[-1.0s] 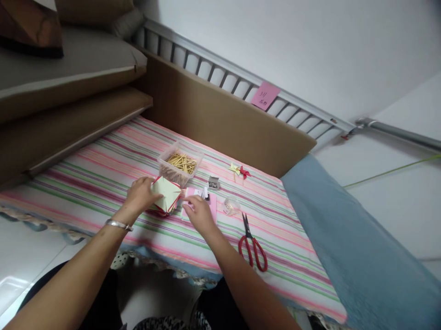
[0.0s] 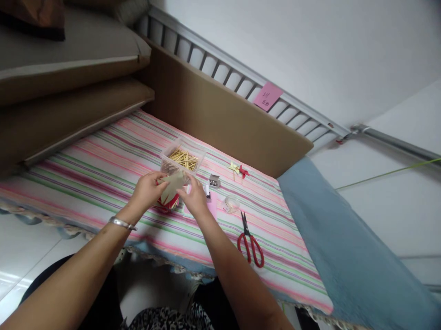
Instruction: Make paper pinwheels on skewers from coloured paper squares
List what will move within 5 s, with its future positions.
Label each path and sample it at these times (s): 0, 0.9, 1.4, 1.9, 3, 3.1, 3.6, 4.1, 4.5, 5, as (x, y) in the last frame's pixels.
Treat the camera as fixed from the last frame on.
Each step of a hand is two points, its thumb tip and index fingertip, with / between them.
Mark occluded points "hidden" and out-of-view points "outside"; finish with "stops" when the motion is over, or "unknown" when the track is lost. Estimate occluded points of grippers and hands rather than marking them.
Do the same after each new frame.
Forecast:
light green paper square: (174, 185) (196, 187) (190, 184) (193, 185) (195, 197) (195, 197) (196, 199) (196, 200) (195, 199) (192, 197)
red-handled scissors: (247, 235) (247, 235) (247, 234) (262, 257) (213, 254) (214, 254) (214, 253) (214, 250) (214, 252) (215, 264)
left hand: (169, 181)/(170, 179) (197, 192)/(196, 186) (192, 187)/(191, 180) (197, 189)/(194, 182) (194, 200)/(193, 196) (195, 201)/(195, 196) (195, 202)/(195, 198) (196, 203)/(196, 198) (195, 203)/(195, 198) (193, 201)/(192, 195)
right hand: (178, 190)/(185, 174) (214, 202)/(214, 198) (246, 242)/(251, 230) (253, 258)/(247, 255) (202, 253)/(201, 253) (202, 253)/(201, 253) (202, 251)/(201, 251) (204, 250)/(202, 251) (203, 251)/(202, 252) (212, 277)/(203, 259)

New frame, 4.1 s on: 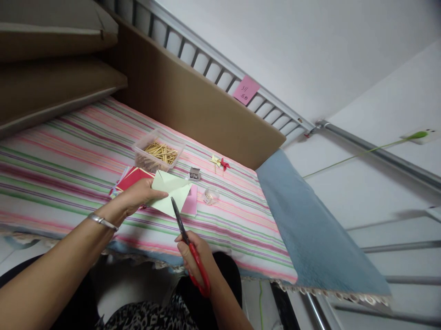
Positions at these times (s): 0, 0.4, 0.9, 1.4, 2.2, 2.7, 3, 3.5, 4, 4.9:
light green paper square: (170, 192) (169, 192) (166, 190) (179, 220) (176, 190) (170, 193) (170, 192) (169, 193) (169, 193) (165, 191)
red-handled scissors: (187, 242) (187, 243) (190, 255) (205, 211) (206, 210) (195, 244) (192, 244) (189, 244) (190, 244) (197, 253)
left hand: (170, 195)/(170, 190) (169, 196)/(169, 191) (166, 194)/(166, 188) (179, 223)/(183, 218) (179, 191)/(176, 190) (168, 194)/(166, 195) (169, 194)/(168, 194) (168, 195)/(169, 193) (169, 195)/(170, 192) (164, 193)/(165, 190)
right hand: (177, 242)/(176, 244) (176, 244)/(176, 245) (187, 269)/(178, 252) (193, 219)/(196, 202) (192, 215)/(198, 200) (186, 247)/(182, 245) (181, 248)/(179, 247) (178, 245)/(177, 243) (176, 247)/(177, 244) (192, 259)/(185, 245)

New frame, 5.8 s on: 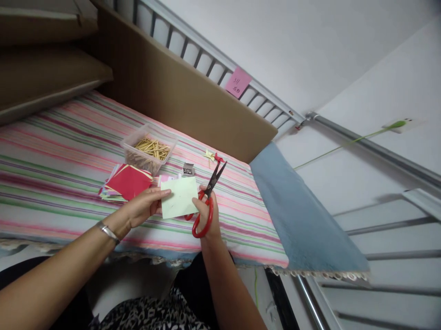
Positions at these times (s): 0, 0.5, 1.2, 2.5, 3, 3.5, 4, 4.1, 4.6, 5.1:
light green paper square: (179, 197) (164, 189) (162, 190) (163, 191) (162, 190) (162, 190) (166, 203) (169, 209) (177, 204) (167, 190)
red-handled scissors: (207, 195) (198, 212) (187, 238) (186, 238) (186, 236) (185, 237) (215, 223) (214, 213) (205, 194) (200, 203)
left hand: (174, 191)/(177, 192) (167, 188)/(167, 184) (163, 191)/(164, 189) (164, 192)/(165, 188) (165, 191)/(165, 187) (163, 191)/(164, 187) (168, 204)/(169, 199) (170, 211)/(173, 206) (174, 199)/(176, 202) (172, 192)/(172, 187)
right hand: (194, 199)/(201, 189) (184, 222)/(188, 203) (178, 243)/(176, 243) (173, 244)/(174, 242) (173, 242)/(174, 240) (176, 247)/(174, 242) (207, 230)/(203, 217) (204, 222)/(204, 208) (193, 203)/(197, 190) (186, 206)/(191, 193)

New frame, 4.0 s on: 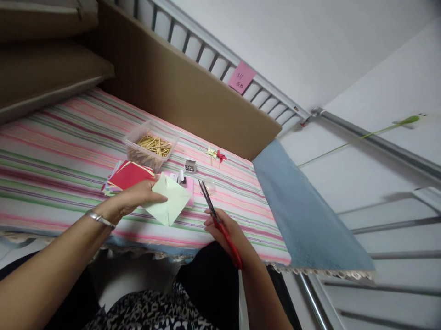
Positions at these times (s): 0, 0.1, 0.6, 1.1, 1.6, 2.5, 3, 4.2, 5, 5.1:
light green paper square: (168, 199) (171, 205) (179, 200) (169, 187) (166, 187) (166, 187) (165, 188) (174, 212) (167, 187) (166, 187)
red-handled scissors: (217, 220) (216, 210) (207, 191) (202, 199) (194, 232) (190, 234) (190, 234) (199, 203) (200, 209) (197, 221)
left hand: (169, 200)/(171, 196) (172, 207)/(175, 202) (176, 195)/(178, 198) (174, 188)/(173, 183) (169, 190)/(168, 188) (169, 190)/(170, 185) (169, 189)/(170, 186) (175, 214)/(177, 211) (169, 187)/(168, 184) (169, 187)/(168, 184)
right hand: (208, 226)/(205, 213) (205, 218)/(206, 205) (195, 199)/(199, 187) (188, 203)/(193, 190) (186, 234)/(183, 236) (179, 237)/(179, 239) (177, 239)/(178, 240) (190, 211)/(189, 193) (190, 215)/(189, 204) (191, 226)/(187, 220)

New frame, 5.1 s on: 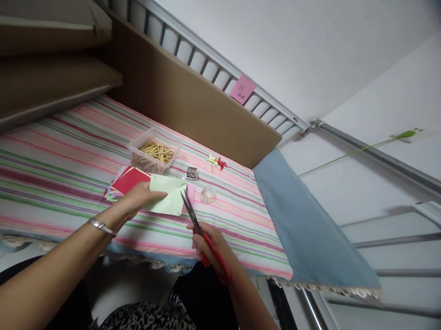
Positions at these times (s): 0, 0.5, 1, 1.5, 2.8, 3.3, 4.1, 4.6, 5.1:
light green paper square: (168, 194) (169, 197) (168, 197) (168, 196) (170, 191) (169, 185) (183, 198) (171, 190) (170, 179)
red-handled scissors: (198, 230) (196, 243) (193, 241) (193, 240) (233, 212) stops
left hand: (171, 194)/(170, 191) (170, 197)/(171, 194) (170, 197)/(171, 193) (170, 197)/(171, 193) (171, 192)/(169, 195) (171, 186)/(170, 182) (167, 182)/(175, 189) (175, 187)/(174, 182) (173, 178)/(171, 176)
right hand: (191, 234)/(187, 228) (186, 245)/(184, 247) (184, 245)/(182, 248) (183, 246)/(182, 247) (226, 212)/(227, 205) (180, 214)/(179, 211) (191, 197)/(188, 195) (183, 184)/(183, 176) (179, 195)/(170, 190)

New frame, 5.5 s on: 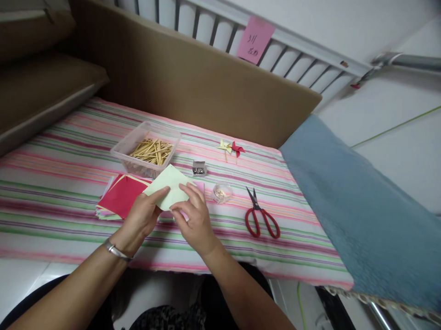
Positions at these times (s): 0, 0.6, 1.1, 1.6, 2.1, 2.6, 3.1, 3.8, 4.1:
light green paper square: (170, 187) (177, 192) (179, 194) (180, 198) (186, 205) (188, 203) (184, 200) (164, 189) (165, 191)
left hand: (172, 188)/(172, 183) (178, 193)/(177, 184) (180, 194)/(180, 185) (181, 199)/(179, 190) (187, 205)/(185, 196) (190, 204)/(187, 195) (183, 199)/(183, 197) (162, 190)/(162, 188) (164, 191)/(164, 190)
right hand: (176, 208)/(170, 209) (180, 200)/(180, 203) (182, 199)/(182, 202) (190, 194)/(198, 177) (188, 205)/(189, 184) (187, 203)/(190, 181) (183, 198)/(192, 176) (177, 207)/(169, 202) (177, 209)/(169, 210)

